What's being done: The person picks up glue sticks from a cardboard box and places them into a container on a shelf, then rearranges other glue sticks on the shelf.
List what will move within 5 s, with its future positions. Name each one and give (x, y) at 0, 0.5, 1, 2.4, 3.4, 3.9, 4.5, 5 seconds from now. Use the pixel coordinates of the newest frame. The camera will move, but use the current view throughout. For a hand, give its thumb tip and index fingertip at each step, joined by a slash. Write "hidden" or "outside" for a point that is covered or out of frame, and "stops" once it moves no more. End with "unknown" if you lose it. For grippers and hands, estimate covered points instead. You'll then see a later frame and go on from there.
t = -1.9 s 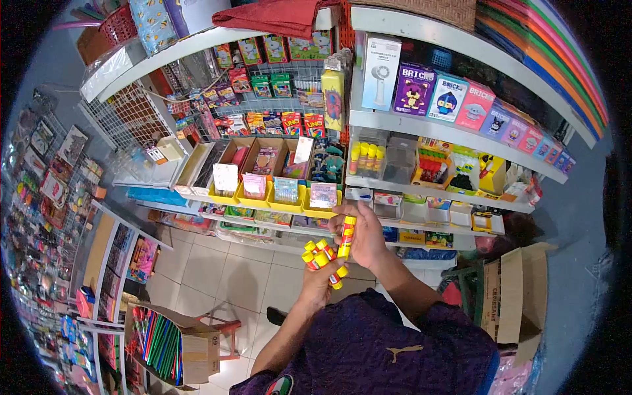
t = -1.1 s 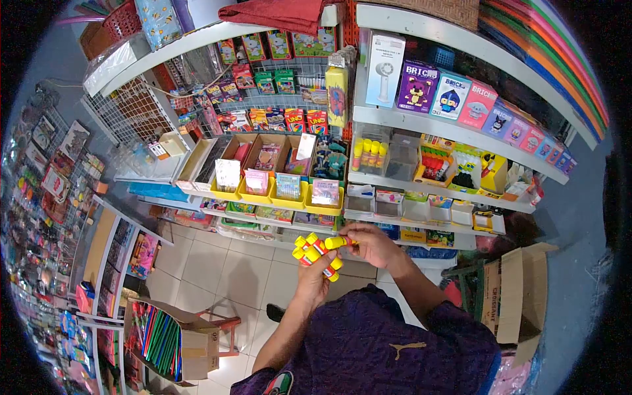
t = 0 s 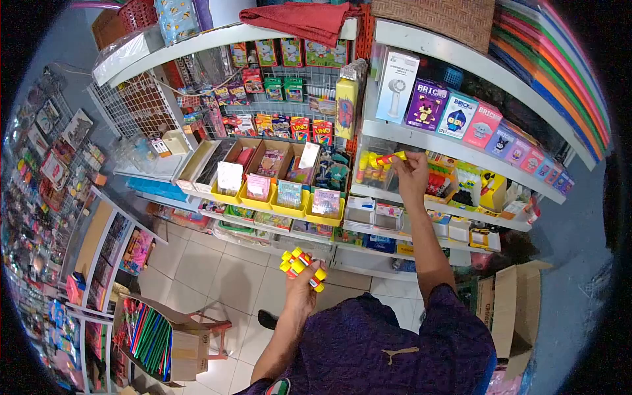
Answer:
bunch of yellow glue sticks: (301, 267) (299, 267) (300, 267) (309, 269) (307, 272) (317, 268) (327, 264) (307, 259)
yellow glue stick with red label: (390, 158) (383, 157) (371, 167) (383, 167) (382, 169) (388, 170) stops
yellow glue stick with red label: hidden hidden hidden hidden hidden hidden (350, 257) (334, 252)
left hand: (317, 264)/(309, 256) (314, 264)/(308, 256) (315, 264)/(307, 257) (324, 267)/(317, 260) (322, 269)/(315, 262) (333, 268)/(327, 260) (347, 267)/(344, 255) (324, 254)/(318, 247)
right hand: (394, 159)/(405, 155) (382, 157)/(392, 156) (371, 160)/(378, 160) (382, 173)/(385, 169) (384, 177)/(381, 172) (360, 229)/(361, 221) (355, 247)/(350, 239) (351, 252)/(345, 249)

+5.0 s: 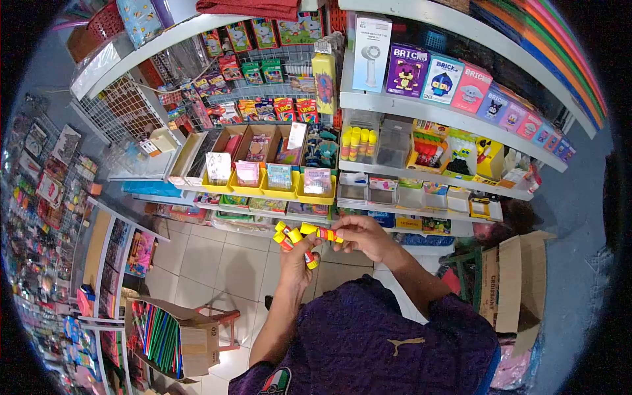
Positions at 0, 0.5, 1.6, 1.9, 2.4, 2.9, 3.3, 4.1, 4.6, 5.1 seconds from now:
bunch of yellow glue sticks: (294, 243) (308, 248) (290, 257) (289, 256) (290, 256) (291, 255) (294, 254) (295, 253) (300, 253) (303, 253)
yellow glue stick with red label: (322, 233) (335, 255) (366, 135) (364, 139) (361, 146) stops
left hand: (312, 236)/(306, 229) (329, 247)/(325, 241) (307, 253)/(298, 249) (308, 251)/(300, 249) (308, 251)/(301, 249) (308, 250)/(302, 247) (310, 249)/(303, 245) (312, 249)/(304, 248) (318, 249)/(311, 247) (319, 249)/(312, 247)
right hand: (340, 232)/(333, 230) (331, 237)/(325, 230) (371, 135)/(374, 128) (365, 138)/(371, 132) (362, 141)/(368, 137) (364, 142)/(368, 135) (370, 147)/(366, 133) (370, 145)/(370, 138) stops

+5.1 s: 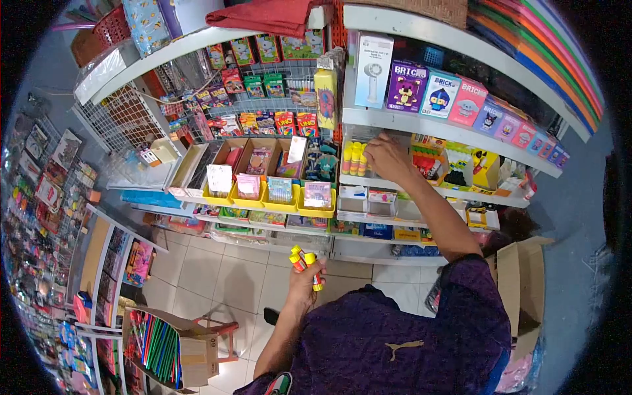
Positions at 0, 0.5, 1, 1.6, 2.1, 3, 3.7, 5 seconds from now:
bunch of yellow glue sticks: (306, 265) (296, 255) (290, 258) (299, 251) (295, 251) (297, 257) (291, 261) (294, 265)
yellow glue stick with red label: hidden (311, 268) (324, 236) (323, 251) (322, 242) (368, 145) (371, 157) (362, 160)
left hand: (322, 260)/(315, 258) (304, 251)/(310, 250) (303, 249)/(300, 249) (316, 246)/(310, 245) (302, 241)/(305, 236) (308, 249)/(302, 249) (304, 253)/(298, 253) (307, 257)/(300, 256)
right hand: (369, 158)/(372, 156) (316, 259)/(308, 248) (338, 232)/(331, 234) (333, 233)/(327, 232) (337, 248)/(330, 238) (371, 152)/(374, 139) (375, 153)/(376, 147) (368, 164)/(363, 156)

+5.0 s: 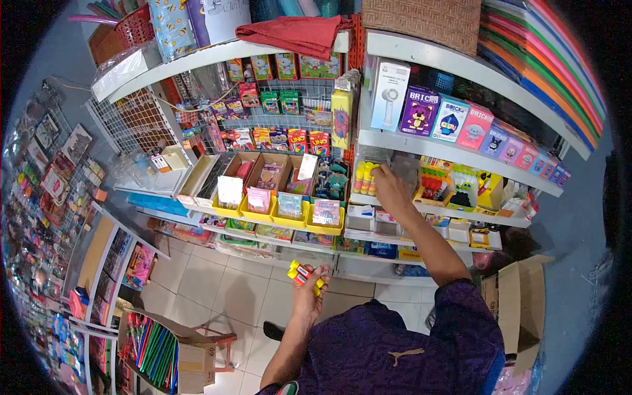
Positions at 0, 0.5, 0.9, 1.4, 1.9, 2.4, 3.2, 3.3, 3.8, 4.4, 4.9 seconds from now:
bunch of yellow glue sticks: (305, 277) (307, 271) (328, 271) (307, 266) (314, 263) (295, 283) (281, 294) stops
yellow glue stick with red label: hidden hidden (336, 266) (340, 253) (347, 266) (389, 190) (372, 161) (371, 161) (370, 156) (364, 160) (364, 161)
left hand: (319, 271)/(312, 269) (323, 270)/(319, 262) (347, 273)/(349, 263) (331, 260)/(329, 255) (329, 255)/(331, 259) (310, 273)/(310, 277) (296, 285)/(295, 288) stops
right hand: (380, 184)/(376, 176) (378, 183)/(374, 176) (338, 263)/(329, 251) (353, 251)/(348, 242) (349, 268)/(342, 245) (391, 194)/(400, 182) (373, 164)/(377, 157) (372, 164)/(375, 155) (371, 158)/(375, 149) (366, 158)/(368, 155) (365, 159)/(368, 157)

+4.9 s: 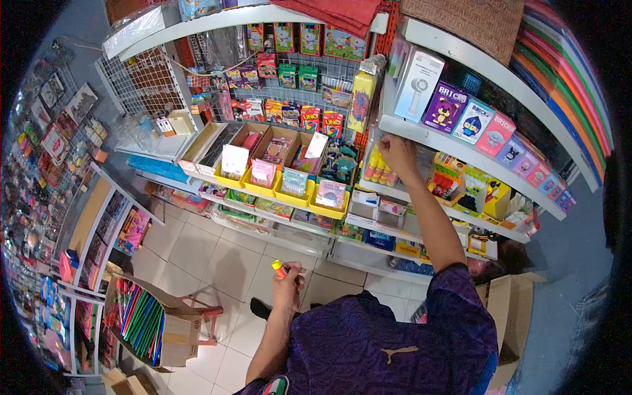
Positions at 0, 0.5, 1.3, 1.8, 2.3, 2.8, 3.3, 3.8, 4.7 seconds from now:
bunch of yellow glue sticks: (280, 271) (282, 269) (287, 265) (299, 258) (312, 249) (328, 240) (360, 215) (396, 151) (390, 145)
left hand: (298, 264)/(296, 266) (298, 264)/(298, 264) (304, 260)/(303, 260) (308, 250)/(311, 244) (305, 235)/(321, 229) (307, 236)/(321, 231) (329, 245)/(328, 235) (309, 258)/(312, 252) (303, 263)/(305, 258)
right hand: (381, 145)/(384, 144) (379, 145)/(384, 143) (383, 152)/(378, 148) (374, 185)/(370, 177) (334, 247)/(332, 236) (342, 241)/(339, 233) (373, 217)/(373, 205) (396, 156)/(399, 146) (392, 146)/(398, 136)

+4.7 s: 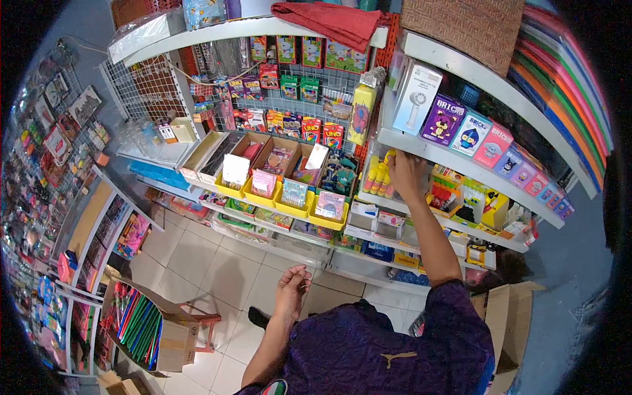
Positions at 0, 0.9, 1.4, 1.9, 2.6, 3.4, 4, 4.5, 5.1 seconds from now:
right hand: (390, 158)/(396, 148) (387, 163)/(389, 161) (385, 159)/(387, 157) (383, 161)/(387, 160) (384, 160)/(387, 158) (382, 178)/(385, 166) (380, 177)/(384, 167) (399, 180)/(403, 166) (416, 193)/(420, 186)

